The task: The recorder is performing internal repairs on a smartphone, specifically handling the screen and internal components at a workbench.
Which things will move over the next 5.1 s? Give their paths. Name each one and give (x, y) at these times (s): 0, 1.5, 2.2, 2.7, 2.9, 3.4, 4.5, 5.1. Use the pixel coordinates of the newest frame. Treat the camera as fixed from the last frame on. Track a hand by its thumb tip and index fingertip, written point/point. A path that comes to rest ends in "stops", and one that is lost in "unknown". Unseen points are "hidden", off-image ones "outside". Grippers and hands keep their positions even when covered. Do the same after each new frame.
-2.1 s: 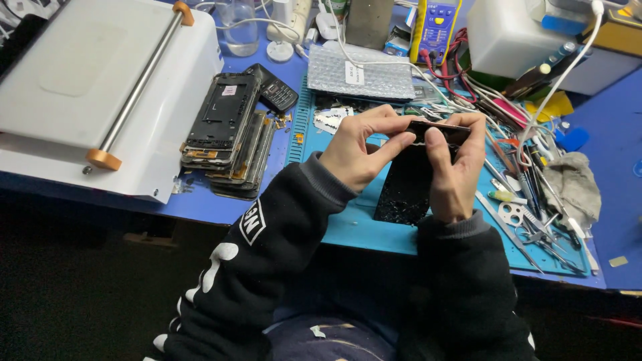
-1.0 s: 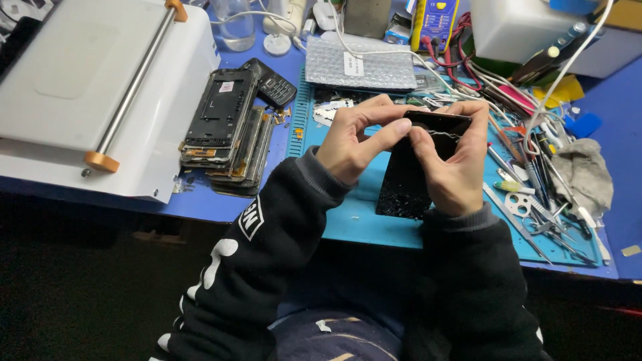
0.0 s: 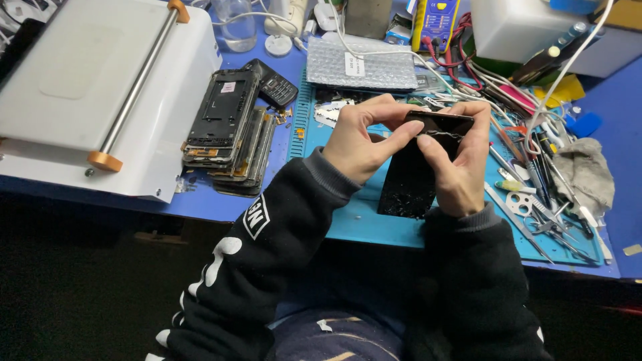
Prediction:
left hand: (418, 128)/(425, 114) (413, 128)/(423, 113) (411, 127)/(421, 112) (413, 129)/(432, 113) (412, 127)/(422, 113) (405, 140)/(426, 117) (404, 126)/(413, 115) (410, 125)/(427, 111)

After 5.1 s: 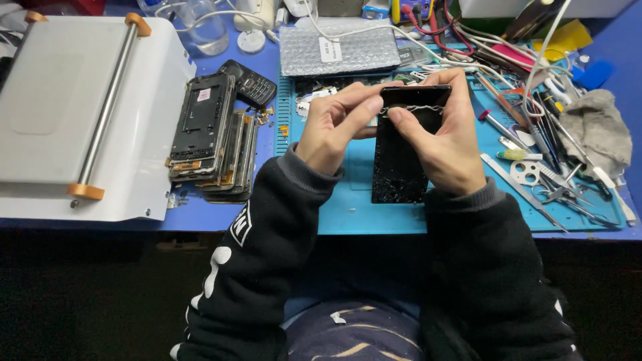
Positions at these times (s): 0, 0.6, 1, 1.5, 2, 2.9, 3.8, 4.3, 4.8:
right hand: (393, 112)/(424, 89) (395, 106)/(423, 88) (398, 119)/(423, 83) (401, 111)/(419, 89) (402, 103)/(421, 87) (405, 112)/(421, 90) (445, 91)/(431, 101) (409, 103)/(402, 91) (426, 94)/(405, 93)

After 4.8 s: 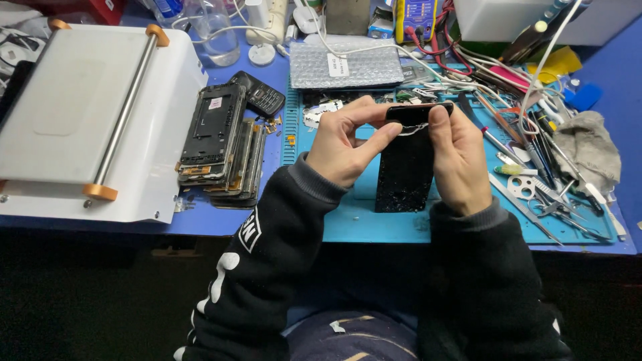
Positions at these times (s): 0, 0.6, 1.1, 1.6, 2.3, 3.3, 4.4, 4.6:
right hand: (434, 112)/(413, 110) (425, 133)/(415, 112) (422, 123)/(416, 111) (427, 117)/(416, 115) (449, 121)/(421, 110) (436, 116)/(438, 131) (438, 118)/(435, 129) (438, 124)/(438, 134)

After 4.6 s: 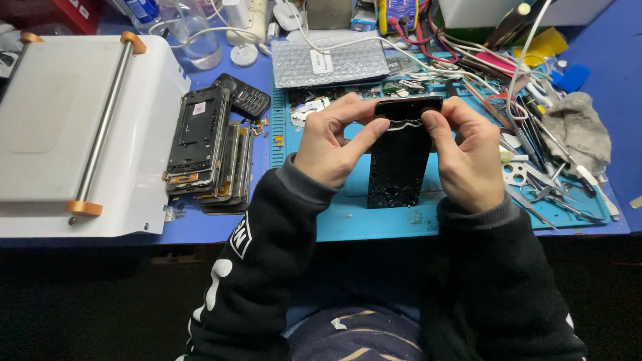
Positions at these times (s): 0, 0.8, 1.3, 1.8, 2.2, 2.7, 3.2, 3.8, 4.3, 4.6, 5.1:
right hand: (425, 116)/(425, 126) (429, 113)/(425, 123) (448, 110)/(425, 120) (434, 121)/(428, 115) (433, 111)/(431, 118) (433, 123)/(428, 109) (436, 116)/(433, 120) (445, 109)/(434, 131) (436, 125)/(429, 118) (430, 116)/(428, 119) (434, 133)/(431, 122)

